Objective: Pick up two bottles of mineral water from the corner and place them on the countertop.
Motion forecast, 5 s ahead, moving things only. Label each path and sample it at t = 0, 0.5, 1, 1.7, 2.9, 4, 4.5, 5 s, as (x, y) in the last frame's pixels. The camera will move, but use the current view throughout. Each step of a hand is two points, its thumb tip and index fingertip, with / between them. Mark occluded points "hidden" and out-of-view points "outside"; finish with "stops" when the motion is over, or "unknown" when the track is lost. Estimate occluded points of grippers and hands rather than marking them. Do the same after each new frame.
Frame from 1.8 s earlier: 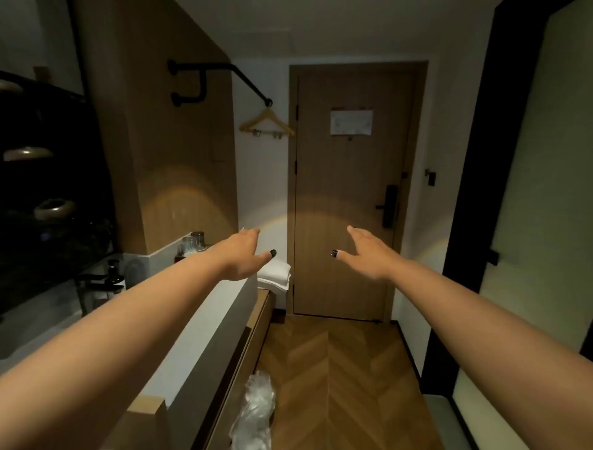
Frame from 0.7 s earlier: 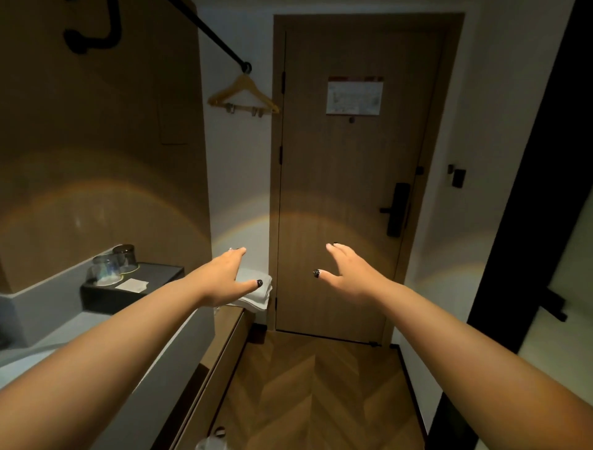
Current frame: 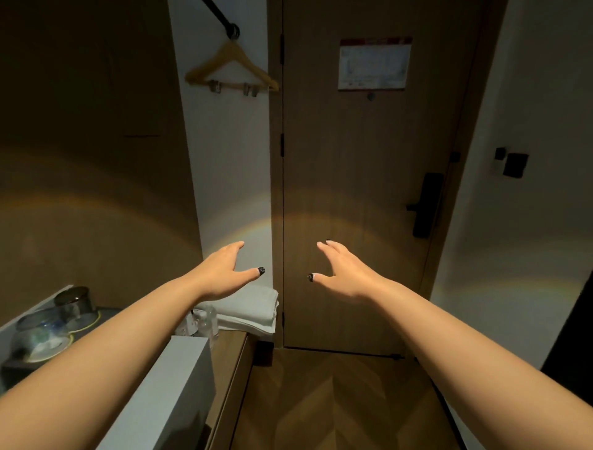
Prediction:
clear water bottle with white label: hidden (205, 334) (205, 334) (205, 334) (205, 334) (197, 326) (196, 321) (197, 327)
left hand: (263, 268)/(246, 237) (263, 249)/(246, 236) (252, 238)/(239, 236) (209, 255)/(204, 259) (195, 299)/(189, 301) (184, 313)/(185, 308) (168, 307)/(174, 308) (175, 314)/(181, 309)
right hand: (309, 273)/(317, 239) (292, 250)/(293, 227) (272, 240)/(266, 224) (224, 245)/(223, 238) (208, 273)/(205, 279) (207, 291)/(202, 295) (199, 292)/(202, 302) (205, 302)/(207, 309)

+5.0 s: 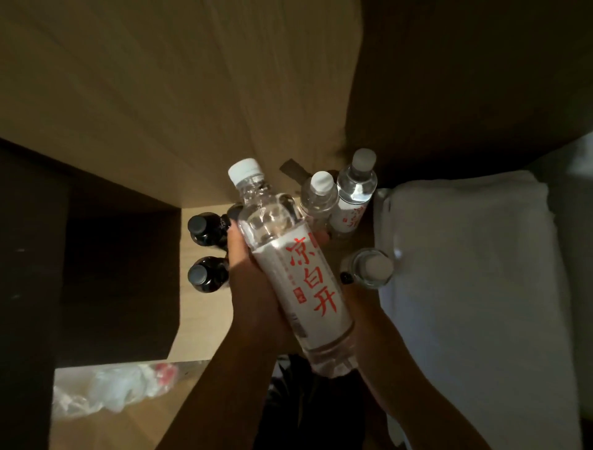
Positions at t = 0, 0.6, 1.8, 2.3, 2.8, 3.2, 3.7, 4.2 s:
clear water bottle with white label: (295, 271) (301, 295) (236, 304) hidden hidden hidden hidden hidden
clear water bottle with white label: (365, 268) (362, 268) (495, 178) hidden hidden hidden outside outside
left hand: (236, 222)/(286, 215) (260, 245)/(296, 254) outside/(203, 187) unknown
right hand: (340, 292)/(325, 302) (333, 275)/(366, 239) unknown

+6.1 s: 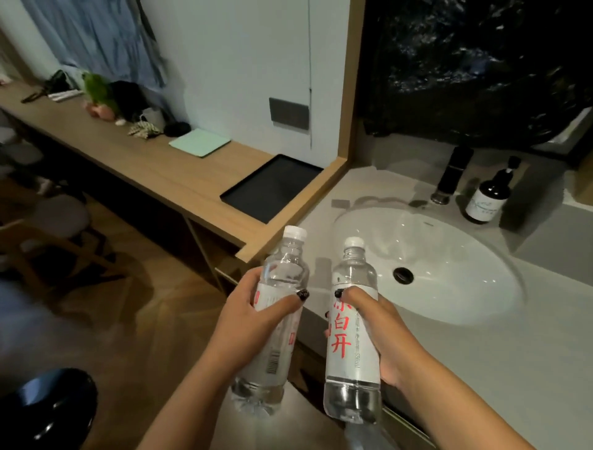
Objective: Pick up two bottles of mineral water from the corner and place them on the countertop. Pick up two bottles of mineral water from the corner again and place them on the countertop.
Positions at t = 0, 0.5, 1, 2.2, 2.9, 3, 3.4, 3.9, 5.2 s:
clear water bottle with white label: (274, 322) (181, 246) (171, 179) (201, 108) (231, 124) (234, 124) (236, 123) (229, 116) (203, 104)
clear water bottle with white label: (353, 332) (235, 237) (216, 168) (218, 103) (241, 116) (242, 117) (243, 116) (237, 112) (214, 101)
left hand: (299, 295)/(284, 267) (193, 228)/(176, 210) (180, 171)/(166, 154) (206, 110)/(211, 104) (232, 125)/(235, 120) (234, 126)/(237, 120) (238, 126)/(239, 118) (234, 117)/(237, 107) (262, 139)/(285, 128)
right hand: (335, 298)/(335, 296) (226, 214)/(234, 218) (208, 161)/(215, 157) (219, 118)/(232, 111) (238, 125)/(247, 124) (241, 127)/(246, 122) (243, 128)/(249, 121) (237, 120)/(261, 111) (261, 159)/(287, 142)

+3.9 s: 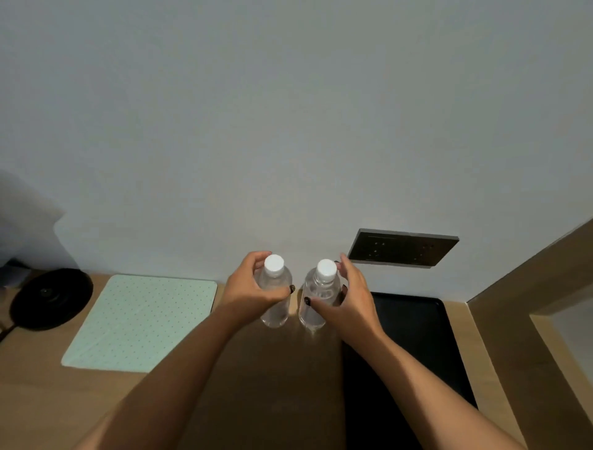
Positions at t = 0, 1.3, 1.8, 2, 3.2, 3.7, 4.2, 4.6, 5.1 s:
clear water bottle with white label: (274, 291) outside hidden hidden hidden hidden hidden hidden hidden
clear water bottle with white label: (320, 295) (447, 428) hidden hidden hidden hidden hidden hidden hidden
left hand: (290, 291)/(274, 257) outside unknown
right hand: (307, 300)/(338, 254) outside unknown

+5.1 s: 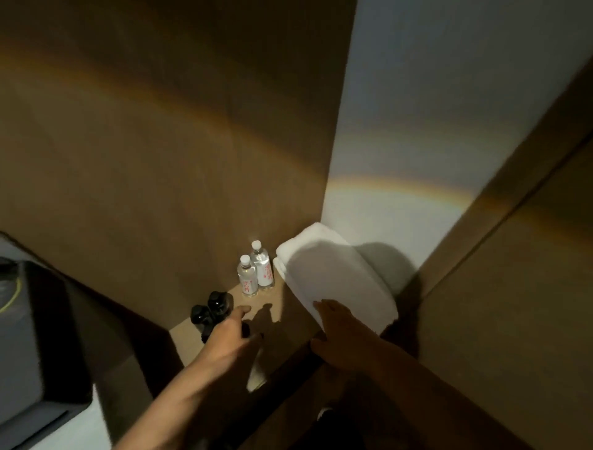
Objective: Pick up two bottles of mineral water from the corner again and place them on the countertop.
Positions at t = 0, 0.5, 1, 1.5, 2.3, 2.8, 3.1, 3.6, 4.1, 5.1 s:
clear water bottle with white label: (247, 276) (247, 276) (247, 276) (249, 276) (243, 241) (262, 208) (293, 239) (321, 262) (321, 267) (320, 217)
clear water bottle with white label: (262, 265) (262, 265) (262, 265) (262, 265) (262, 265) (262, 265) (262, 265) (266, 269) (264, 271) (262, 213)
left hand: (260, 335)/(251, 304) (271, 279)/(253, 264) (254, 248)/(248, 240) (253, 261)/(246, 260) (237, 206)/(228, 199) (259, 149)/(254, 150) (243, 193)/(249, 191) (278, 258)/(258, 255) (272, 259)/(260, 256) (244, 181)/(252, 193)
right hand: (308, 335)/(310, 299) (303, 272)/(298, 245) (292, 245)/(294, 227) (296, 243)/(297, 234) (286, 225)/(278, 213) (264, 215)/(260, 191) (288, 236)/(286, 222) (308, 260)/(310, 243) (308, 262)/(312, 245) (314, 216)/(313, 208)

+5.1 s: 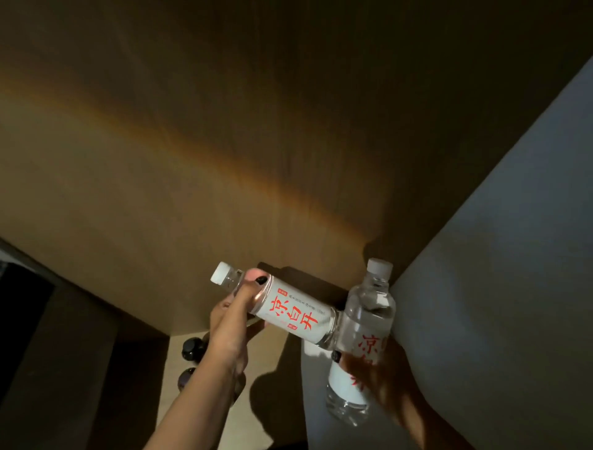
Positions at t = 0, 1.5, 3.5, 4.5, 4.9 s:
clear water bottle with white label: (360, 345) outside outside hidden hidden
clear water bottle with white label: (283, 305) outside hidden hidden hidden
left hand: (260, 278)/(270, 291) outside unknown
right hand: (332, 384)/(344, 355) outside outside unknown

